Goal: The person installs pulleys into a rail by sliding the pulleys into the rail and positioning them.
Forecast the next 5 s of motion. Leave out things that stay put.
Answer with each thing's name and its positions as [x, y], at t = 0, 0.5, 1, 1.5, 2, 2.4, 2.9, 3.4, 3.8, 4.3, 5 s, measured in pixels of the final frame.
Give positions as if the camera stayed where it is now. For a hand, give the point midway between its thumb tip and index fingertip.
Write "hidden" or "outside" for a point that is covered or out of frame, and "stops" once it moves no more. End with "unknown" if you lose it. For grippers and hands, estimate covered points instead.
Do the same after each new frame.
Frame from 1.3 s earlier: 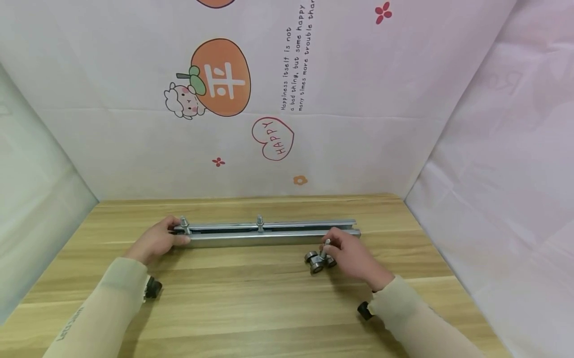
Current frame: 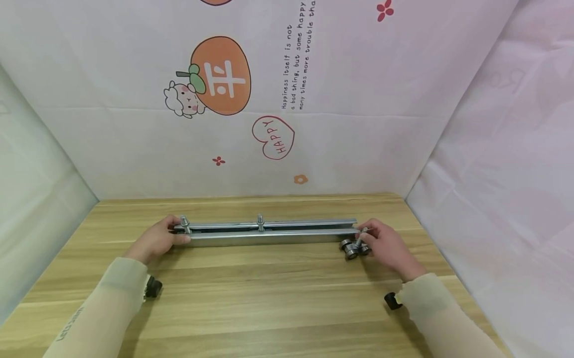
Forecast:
metal four-wheel pulley with bolt: [355, 247] [371, 241] [381, 237] [381, 231] [371, 230] [368, 229] [362, 228] [355, 226] [349, 225] [344, 224] [340, 225]
right hand: [365, 231] [382, 226] [394, 222] [395, 214] [384, 214] [380, 213] [370, 214] [360, 215] [356, 215] [351, 215] [346, 215]

